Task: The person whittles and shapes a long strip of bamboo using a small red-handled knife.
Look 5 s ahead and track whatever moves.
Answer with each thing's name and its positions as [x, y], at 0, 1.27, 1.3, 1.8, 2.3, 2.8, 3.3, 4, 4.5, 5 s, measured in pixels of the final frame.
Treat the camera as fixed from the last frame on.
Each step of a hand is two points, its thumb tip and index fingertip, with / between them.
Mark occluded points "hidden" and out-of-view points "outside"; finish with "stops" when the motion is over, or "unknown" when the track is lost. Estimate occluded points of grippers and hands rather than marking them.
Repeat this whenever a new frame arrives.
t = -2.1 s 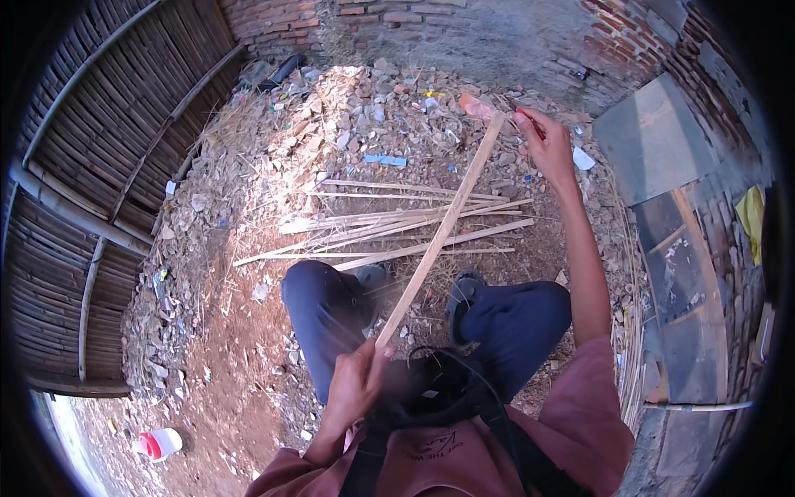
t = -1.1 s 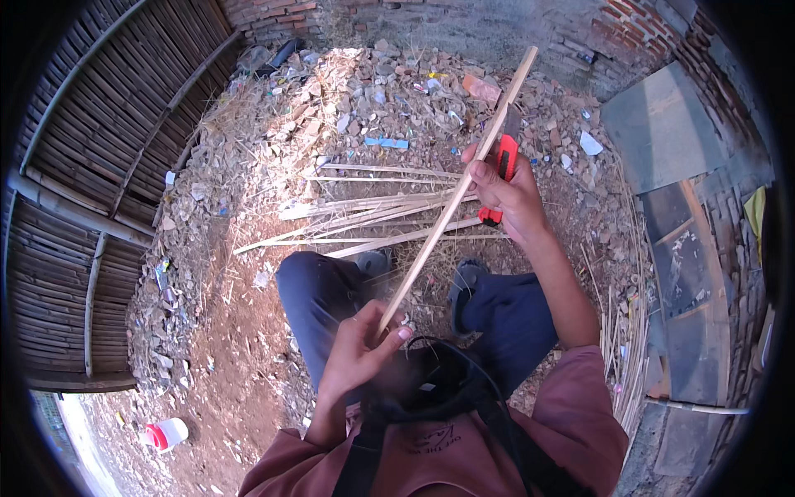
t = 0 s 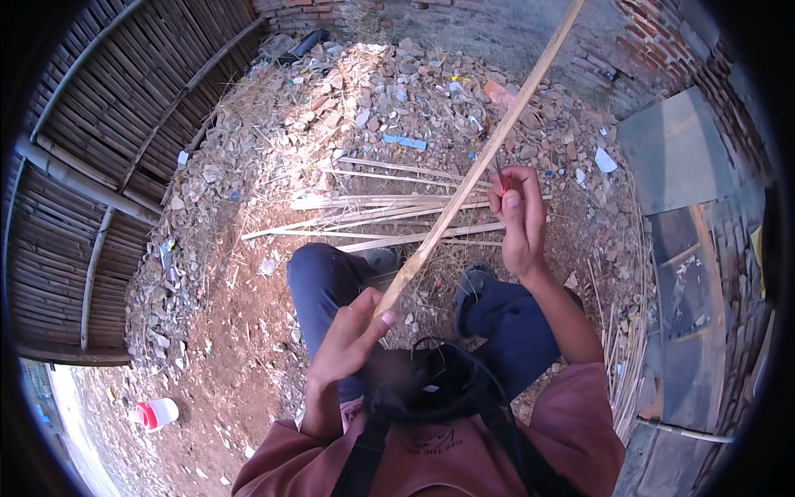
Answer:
long bamboo strip: [470, 181] [436, 180] [436, 179] [434, 178] [435, 178] [437, 177] [439, 190] [450, 206] [441, 200] [440, 179]
red-handled utility knife: [503, 184] [442, 244] [443, 240] [441, 239] [443, 236] [457, 213] [487, 157] [531, 58] [536, 159] [506, 171]
left hand: [393, 311]/[385, 316] [383, 305]/[391, 317] [382, 305]/[390, 318] [379, 308]/[386, 320] [380, 307]/[386, 322] [377, 315]/[381, 331] [378, 327]/[379, 341] [377, 346]/[378, 355] [366, 334]/[372, 359] [387, 321]/[390, 330]
right hand: [507, 189]/[498, 169] [431, 256]/[443, 235] [431, 255]/[443, 234] [429, 254]/[441, 232] [431, 249]/[444, 229] [445, 223]/[455, 206] [475, 168]/[480, 156] [527, 55]/[529, 56] [524, 159]/[535, 164] [503, 182]/[502, 173]

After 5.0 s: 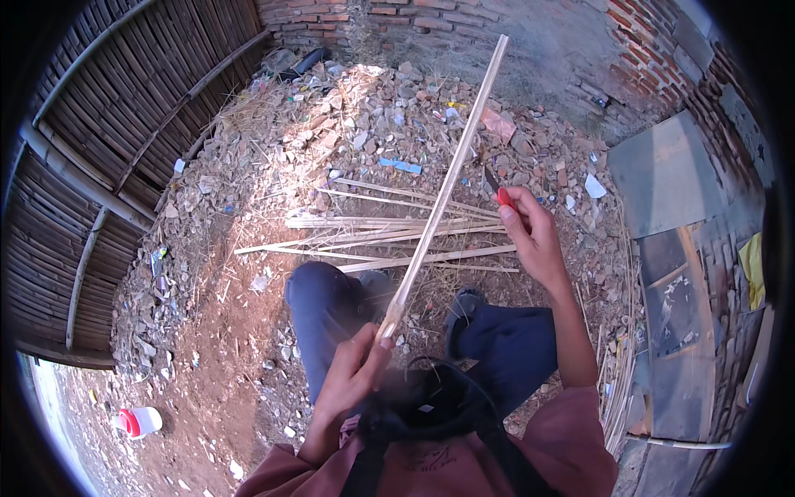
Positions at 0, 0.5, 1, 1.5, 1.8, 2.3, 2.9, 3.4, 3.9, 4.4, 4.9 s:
long bamboo strip: [441, 205] [457, 197] [455, 192] [458, 196] [454, 198] [454, 201] [444, 197] [455, 237] [429, 219] [460, 227] [468, 213]
red-handled utility knife: [504, 199] [435, 295] [436, 300] [449, 278] [458, 259] [464, 243] [470, 216] [547, 110] [529, 190] [500, 209] [519, 209]
left hand: [386, 340]/[388, 349] [403, 329]/[400, 332] [406, 332]/[396, 337] [403, 340]/[390, 348] [399, 347]/[385, 354] [393, 353]/[376, 362] [381, 358]/[366, 362] [386, 382]/[370, 388] [371, 350]/[367, 366] [402, 343]/[397, 334] [401, 315]/[393, 307]
right hand: [501, 210]/[500, 201] [428, 309]/[436, 285] [428, 312]/[432, 288] [440, 288]/[448, 265] [448, 271]/[456, 249] [456, 253]/[463, 231] [461, 227]/[467, 205] [542, 113]/[540, 110] [518, 150]/[505, 155] [472, 205]/[459, 199] [516, 200]/[493, 193]

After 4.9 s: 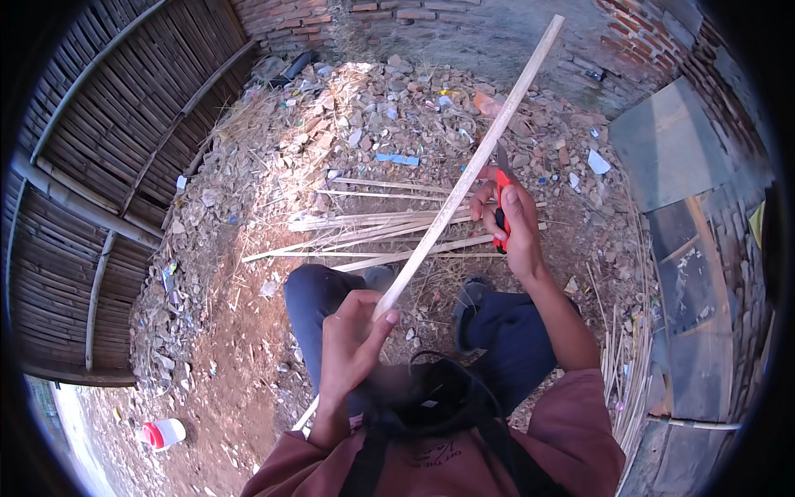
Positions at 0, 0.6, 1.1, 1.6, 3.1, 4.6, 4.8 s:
long bamboo strip: [453, 201] [416, 186] [413, 188] [414, 191] [423, 192] [398, 229] [427, 259]
red-handled utility knife: [503, 193] [413, 276] [412, 276] [413, 273] [444, 214] [458, 105] [544, 106]
left hand: [393, 310]/[385, 303] [389, 298]/[392, 290] [389, 291]/[398, 300] [388, 297]/[397, 289] [385, 322]/[394, 314] [361, 347]/[369, 348] [359, 376]/[368, 378]
right hand: [499, 184]/[475, 179] [403, 291]/[411, 272] [405, 289]/[411, 271] [405, 288]/[414, 269] [430, 227]/[439, 213] [441, 105]/[446, 104] [530, 103]/[532, 108]

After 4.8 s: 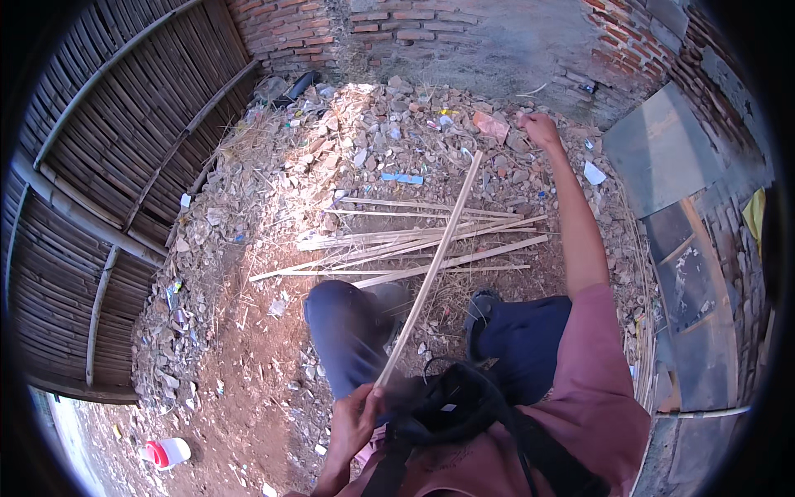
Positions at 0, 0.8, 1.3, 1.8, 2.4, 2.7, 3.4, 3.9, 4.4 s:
long bamboo strip: [432, 271] [408, 255] [371, 285] [326, 288] [265, 200] [257, 248] [275, 272] [300, 292] [384, 296]
red-handled utility knife: [528, 119] [545, 157] [559, 157] [489, 231] [475, 232] [457, 251] [491, 230] [517, 191] [548, 172]
left hand: [377, 389]/[385, 390] [361, 306]/[352, 287] [352, 305]/[344, 290] [328, 295]/[316, 273] [350, 268]/[334, 242] [359, 250]/[356, 227] [290, 264]/[289, 253] [310, 272]/[322, 260] [401, 308]/[422, 301]
right hand: [514, 118]/[517, 123] [538, 157]/[535, 142] [557, 154]/[560, 144] [473, 256]/[490, 247] [452, 252]/[455, 253] [439, 273]/[438, 269] [477, 250]/[476, 250] [494, 201]/[490, 202] [541, 151]/[526, 161]

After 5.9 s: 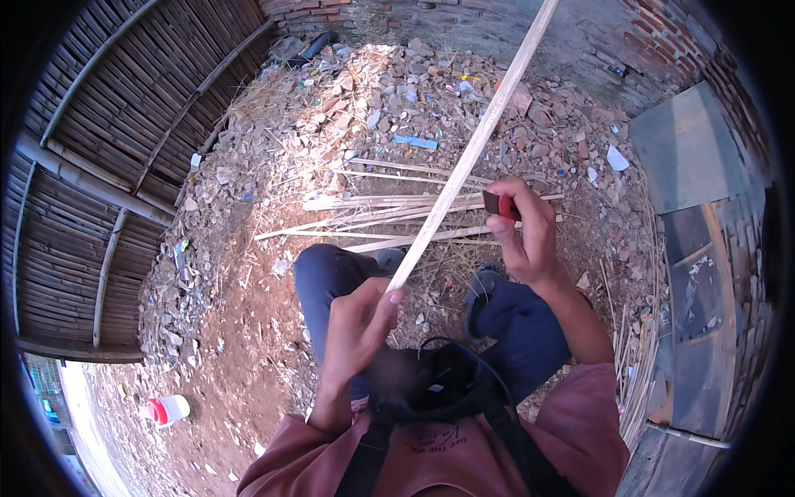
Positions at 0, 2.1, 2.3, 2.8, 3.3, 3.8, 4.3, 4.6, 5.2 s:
long bamboo strip: [458, 176] [448, 169] [446, 168] [473, 186] [449, 178] [459, 191] [457, 234] [465, 234] [450, 228]
red-handled utility knife: [506, 206] [436, 268] [435, 268] [482, 217] [444, 254] [495, 186] [573, 140] [546, 158] [514, 192]
left hand: [398, 290]/[404, 294] [406, 293]/[412, 297] [403, 295]/[409, 299] [404, 317]/[409, 324] [399, 309]/[403, 316] [393, 332]/[395, 341] [377, 359]/[375, 365] [380, 353]/[375, 355] [435, 278]/[443, 274]
right hand: [487, 217]/[493, 195] [417, 286]/[434, 259] [416, 285]/[435, 260] [460, 223]/[478, 218] [425, 270]/[447, 252] [477, 194]/[490, 192] [580, 109]/[552, 115] [545, 136]/[511, 134] [504, 201]/[477, 173]

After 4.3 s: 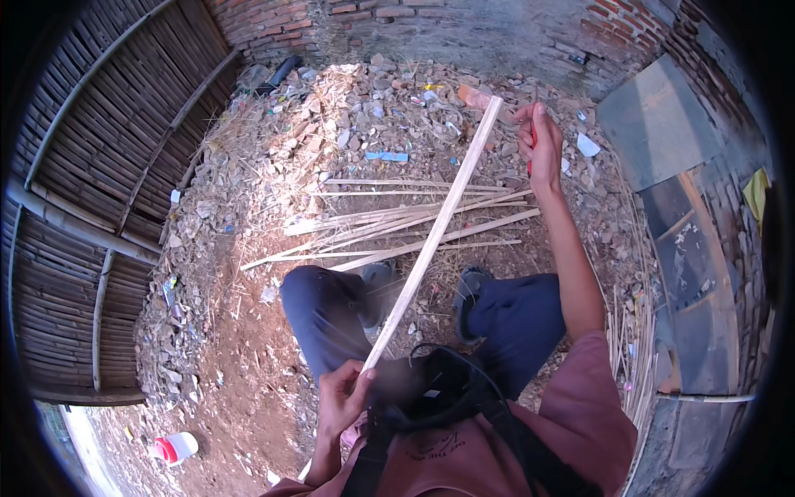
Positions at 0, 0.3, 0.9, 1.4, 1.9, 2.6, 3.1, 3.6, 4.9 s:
long bamboo strip: [434, 240] [439, 238] [423, 234] [421, 228] [425, 228] [420, 255] [416, 234] [417, 248] [416, 246]
red-handled utility knife: [534, 134] [508, 155] [478, 191] [431, 254] [433, 259] [512, 141] [432, 249] [475, 186] [477, 174]
left hand: [372, 370]/[371, 376] [374, 364]/[369, 366] [415, 283]/[423, 279] [415, 284]/[420, 288] [407, 284]/[420, 290] [400, 310]/[398, 337] [403, 296]/[403, 306] [403, 304]/[404, 316] [396, 306]/[397, 315]
right hand: [537, 103]/[511, 113] [504, 134]/[472, 137] [468, 201]/[441, 179] [413, 276]/[432, 247] [414, 275]/[439, 251] [497, 149]/[503, 150] [417, 266]/[434, 242] [453, 200]/[468, 191] [450, 196]/[465, 190]

